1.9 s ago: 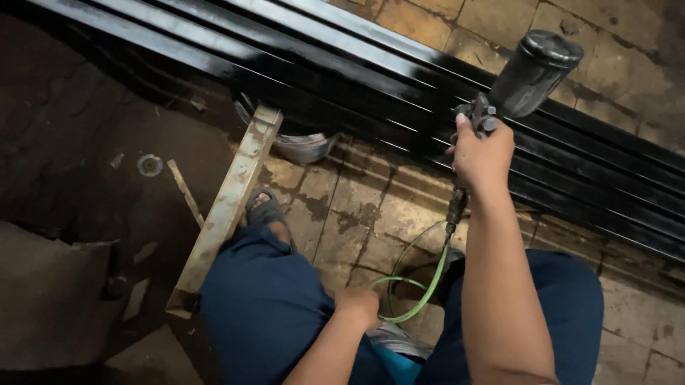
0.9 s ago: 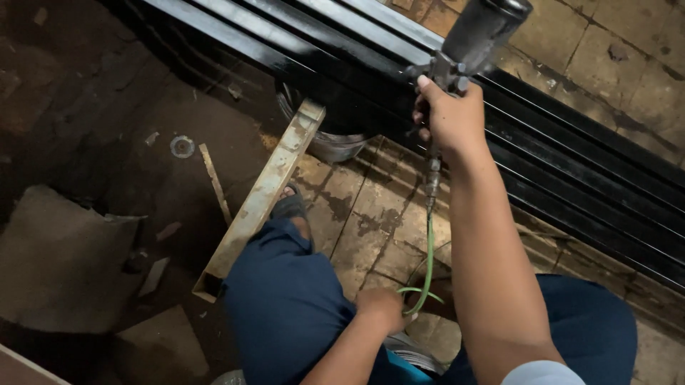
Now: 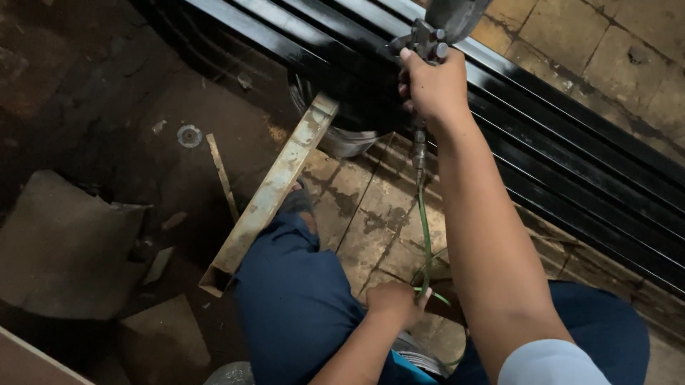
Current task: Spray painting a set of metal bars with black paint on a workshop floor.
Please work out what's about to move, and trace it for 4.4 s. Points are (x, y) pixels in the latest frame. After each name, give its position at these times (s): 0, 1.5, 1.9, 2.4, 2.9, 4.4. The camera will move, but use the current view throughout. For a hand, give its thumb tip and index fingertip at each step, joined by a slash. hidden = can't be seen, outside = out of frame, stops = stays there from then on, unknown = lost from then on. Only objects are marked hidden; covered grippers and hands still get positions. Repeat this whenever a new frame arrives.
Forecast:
spray gun with metal paint cup: (427, 41) (543, 119) (577, 138) (516, 92) (464, 53) (472, 41)
green air hose: (427, 248) (464, 295) (474, 305) (454, 285) (443, 262) (453, 248)
left hand: (433, 294)/(404, 320) (421, 337)/(393, 334) (419, 336)/(394, 333) (418, 327)/(402, 324) (431, 309)/(406, 310) (418, 300)/(414, 297)
right hand: (405, 50)/(414, 58) (518, 124)/(512, 133) (552, 138)/(547, 154) (489, 91)/(486, 112) (441, 58)/(446, 72) (451, 54)/(472, 50)

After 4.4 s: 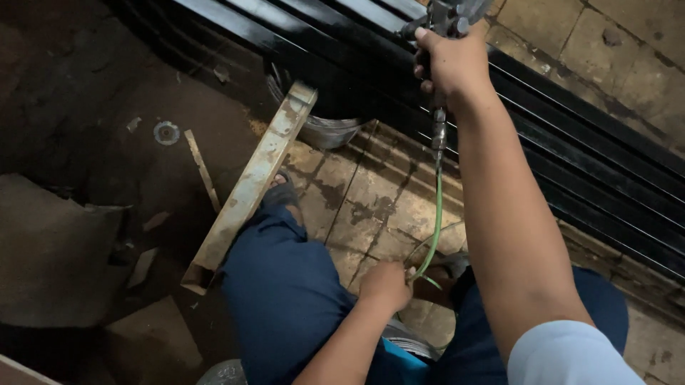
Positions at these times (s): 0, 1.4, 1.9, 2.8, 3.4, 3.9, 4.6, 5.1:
spray gun with metal paint cup: (443, 18) (560, 102) (508, 68) (372, 3) (429, 22) (481, 62) (577, 101) (530, 84)
green air hose: (437, 231) (476, 278) (451, 261) (386, 214) (413, 226) (432, 250) (460, 275) (439, 260)
left hand: (404, 285)/(400, 282) (425, 289)/(397, 307) (405, 296)/(390, 303) (389, 259)/(377, 262) (374, 280)/(370, 266) (386, 280)/(380, 274) (409, 295)/(388, 297) (420, 299)/(392, 307)
right hand: (422, 32)/(444, 28) (537, 104)/(543, 114) (481, 76)/(484, 92) (356, 7)/(366, 1) (403, 43)/(411, 45) (452, 74)/(454, 77) (556, 103)/(544, 105) (508, 84)/(504, 102)

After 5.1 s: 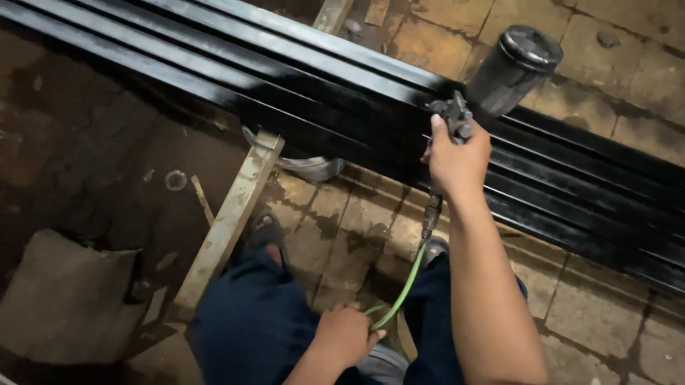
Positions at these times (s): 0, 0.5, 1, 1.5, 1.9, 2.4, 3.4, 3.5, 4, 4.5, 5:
spray gun with metal paint cup: (458, 114) (361, 93) (340, 80) (370, 90) (418, 104) (477, 115) (373, 70) (351, 64) (307, 48) (311, 48) (350, 64)
green air hose: (406, 291) (362, 265) (356, 255) (368, 260) (395, 268) (422, 275) (391, 248) (386, 241) (364, 230) (361, 225) (377, 242)
left hand: (385, 333)/(359, 342) (370, 297)/(352, 312) (364, 282)/(349, 300) (366, 290)/(352, 301) (380, 299)/(363, 311) (398, 303)/(387, 314) (394, 279)/(384, 291) (393, 273)/(384, 285) (378, 254)/(369, 273) (372, 252)/(363, 257) (384, 276)/(359, 296)
right hand: (438, 117)/(437, 134) (345, 100)/(354, 117) (324, 87)/(329, 102) (353, 96)/(355, 110) (400, 109)/(403, 126) (461, 122)/(484, 118) (356, 76)/(355, 53) (338, 72)/(335, 48) (294, 53)/(290, 29) (298, 53)/(295, 30) (338, 71)/(338, 46)

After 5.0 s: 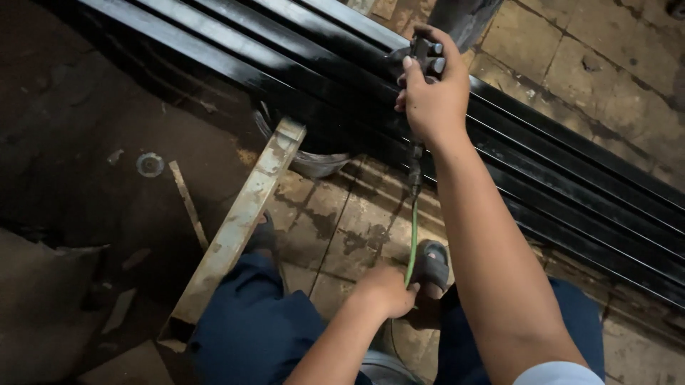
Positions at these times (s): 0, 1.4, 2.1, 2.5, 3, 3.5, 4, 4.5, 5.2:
spray gun with metal paint cup: (427, 55) (510, 101) (420, 35) (394, 9) (386, 9) (404, 10) (388, 6) (400, 9) (451, 31)
green air hose: (413, 250) (451, 282) (419, 236) (404, 219) (402, 212) (412, 219) (400, 210) (400, 210) (420, 229)
left hand: (420, 287)/(394, 309) (433, 309)/(419, 303) (421, 271)/(402, 295) (410, 256)/(397, 263) (411, 251)/(395, 263) (409, 258)/(399, 258) (411, 245)/(396, 261) (410, 247)/(398, 255) (415, 264)/(405, 264)
right hand: (411, 60)/(415, 32) (489, 103)/(496, 80) (402, 40)/(407, 13) (377, 14)/outside (368, 12)/(378, 2) (388, 20)/outside outside/(383, 3) (385, 9)/(396, 8) (434, 35)/(444, 18)

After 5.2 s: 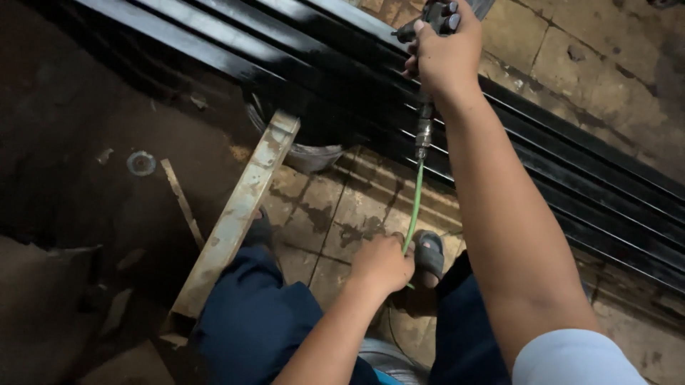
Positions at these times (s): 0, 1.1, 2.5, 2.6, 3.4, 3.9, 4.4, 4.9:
spray gun with metal paint cup: (440, 18) (527, 83) (510, 93) (525, 102) (505, 138) (521, 134) (510, 100) (458, 54)
green air hose: (414, 216) (465, 257) (454, 272) (454, 274) (425, 321) (455, 266) (439, 248) (421, 227)
left hand: (411, 250)/(401, 251) (449, 286)/(432, 285) (432, 300)/(422, 299) (433, 301)/(421, 292) (463, 239)/(465, 227) (479, 277)/(463, 276) (439, 269)/(422, 288) (424, 245)/(413, 260)
right hand: (424, 23)/(432, 5) (511, 86)/(520, 63) (491, 98)/(499, 72) (506, 104)/(518, 77) (478, 156)/(503, 152) (495, 142)/(494, 148) (493, 96)/(482, 122) (436, 57)/(433, 84)

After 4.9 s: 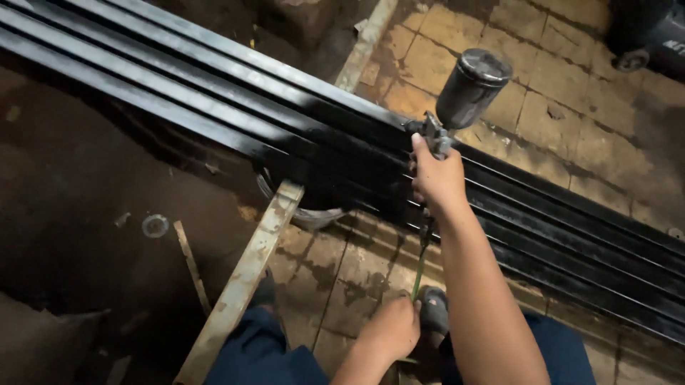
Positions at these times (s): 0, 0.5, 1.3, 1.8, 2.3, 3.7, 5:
spray gun with metal paint cup: (436, 133) (403, 106) (405, 110) (444, 133) (499, 161) (444, 115) (412, 104)
green air hose: (416, 284) (404, 270) (409, 266) (427, 282) (446, 303) (432, 276) (416, 263)
left hand: (420, 303)/(410, 318) (426, 283)/(396, 273) (429, 294)/(408, 312) (445, 320)/(415, 330) (456, 334)/(430, 342) (455, 312)/(426, 282) (436, 290)/(408, 269)
right hand: (416, 135)/(416, 156) (385, 109)/(388, 133) (388, 116)/(395, 129) (427, 137)/(425, 158) (481, 164)/(477, 181) (423, 119)/(426, 141) (393, 109)/(398, 131)

